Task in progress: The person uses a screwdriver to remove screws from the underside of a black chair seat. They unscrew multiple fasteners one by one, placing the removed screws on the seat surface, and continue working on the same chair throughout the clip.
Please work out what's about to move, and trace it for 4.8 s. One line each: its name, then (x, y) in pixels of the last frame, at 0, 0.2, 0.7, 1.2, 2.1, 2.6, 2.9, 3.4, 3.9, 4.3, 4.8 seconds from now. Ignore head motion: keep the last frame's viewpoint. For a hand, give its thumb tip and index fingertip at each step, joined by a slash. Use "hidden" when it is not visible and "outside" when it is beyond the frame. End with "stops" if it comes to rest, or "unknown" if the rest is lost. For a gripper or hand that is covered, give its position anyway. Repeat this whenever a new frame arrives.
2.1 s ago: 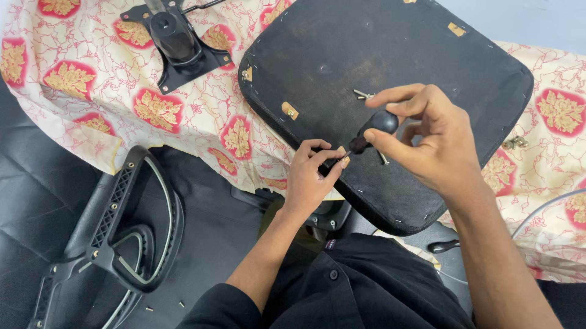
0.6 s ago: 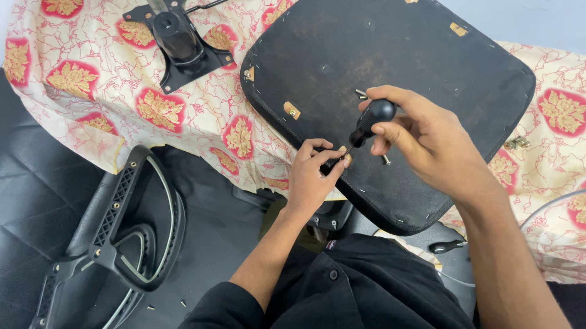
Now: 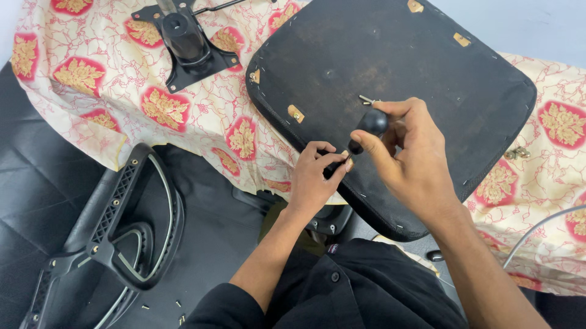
black-handled screwdriver: (366, 132) (372, 127) (369, 111) (314, 75) (291, 55) (295, 60) (295, 61) (299, 61) (298, 61) (288, 53) (297, 57)
left hand: (349, 166)/(345, 159) (350, 165)/(344, 160) (341, 157)/(337, 149) (293, 113)/(289, 103) (290, 111)/(289, 107) (295, 119)/(289, 111) stops
right hand: (358, 135)/(381, 112) (361, 126)/(392, 108) (371, 104)/(396, 89) (309, 73)/(324, 54) (294, 56)/(300, 31) (297, 59)/(311, 34) (307, 64)/(306, 42) (302, 56)/(310, 36) (296, 57)/(318, 41) (295, 57)/(297, 27) (296, 55)/(313, 31)

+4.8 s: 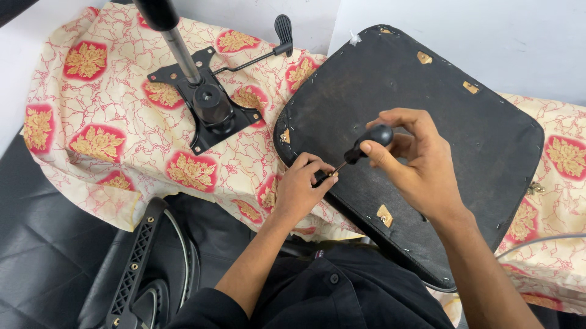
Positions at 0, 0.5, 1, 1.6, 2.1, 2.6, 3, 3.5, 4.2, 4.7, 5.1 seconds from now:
black-handled screwdriver: (366, 144) (368, 147) (365, 148) (358, 151) (350, 144) (366, 148) (363, 148) (363, 145) (362, 142) (360, 145) (363, 150)
left hand: (337, 181)/(332, 172) (338, 182)/(334, 172) (125, 95)/(128, 59) outside/(11, 43) (203, 84)/(218, 67) (339, 180)/(339, 170) (336, 181)/(336, 173) stops
right hand: (368, 145)/(381, 120) (368, 151)/(384, 130) (363, 147)/(389, 129) (353, 148)/(380, 130) (362, 146)/(356, 117) (369, 150)/(376, 126) (374, 154)/(375, 128) (377, 151)/(371, 124) (376, 147)/(370, 121) (372, 151)/(364, 124) (368, 152)/(376, 134)

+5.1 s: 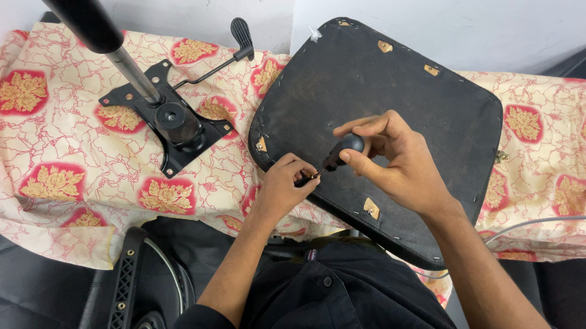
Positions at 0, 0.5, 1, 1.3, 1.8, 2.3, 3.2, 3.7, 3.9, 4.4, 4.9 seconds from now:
right hand: (348, 154)/(353, 134) (350, 150)/(348, 127) (356, 148)/(343, 124) (348, 150)/(355, 125) (344, 154)/(344, 129) (345, 149)/(352, 126) (352, 147)/(343, 121) (353, 146)/(344, 124) (350, 147)/(344, 125) (355, 146)/(344, 123) (351, 146)/(353, 126)

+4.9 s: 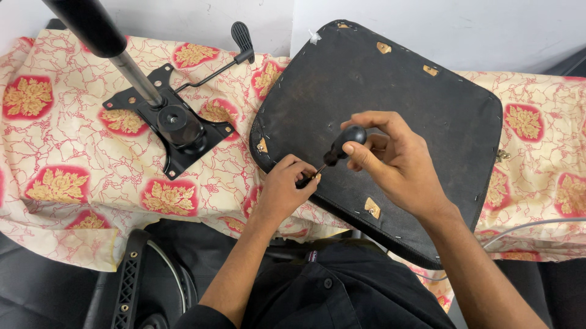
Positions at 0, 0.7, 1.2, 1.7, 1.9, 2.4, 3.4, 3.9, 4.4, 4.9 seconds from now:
right hand: (352, 147)/(354, 127) (357, 146)/(349, 122) (352, 145)/(358, 131) (349, 150)/(352, 131) (351, 149)/(352, 128) (346, 149)/(354, 131) (357, 142)/(348, 123) (358, 137)/(366, 118) (352, 141)/(356, 127) (352, 148)/(349, 125)

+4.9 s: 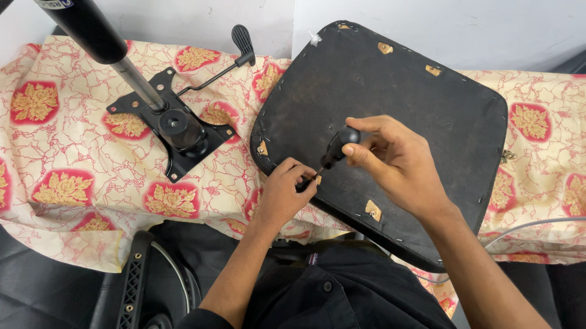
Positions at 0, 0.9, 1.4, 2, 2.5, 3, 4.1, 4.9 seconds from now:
right hand: (349, 150)/(347, 127) (352, 140)/(359, 123) (349, 140)/(362, 129) (348, 142)/(346, 126) (344, 147)/(337, 128) (342, 146)/(358, 135) (346, 151)/(343, 126) (343, 151)/(336, 124)

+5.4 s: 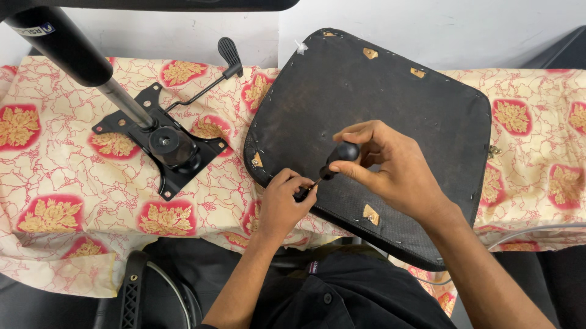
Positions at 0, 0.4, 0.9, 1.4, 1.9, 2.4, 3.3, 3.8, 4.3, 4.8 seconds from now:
black-handled screwdriver: (338, 161) (333, 160) (339, 158) (341, 163) (267, 134) (225, 128) (219, 137) (228, 137) (229, 133) (228, 128)
small metal screw: (311, 186) (313, 188) (315, 188) (313, 187) (297, 188) stops
left hand: (315, 191)/(311, 184) (316, 190)/(313, 185) (318, 191)/(313, 187) (316, 191)/(312, 186) (252, 167)/(252, 155) (234, 158)/(235, 151) (242, 164)/(241, 153) (257, 175)/(240, 156) stops
right hand: (335, 166)/(346, 145) (342, 164)/(330, 139) (336, 158)/(351, 137) (336, 159)/(355, 143) (264, 134)/(273, 105) (223, 130)/(228, 99) (219, 138)/(223, 112) (227, 134)/(226, 108) (228, 132)/(227, 105) (233, 123)/(225, 100)

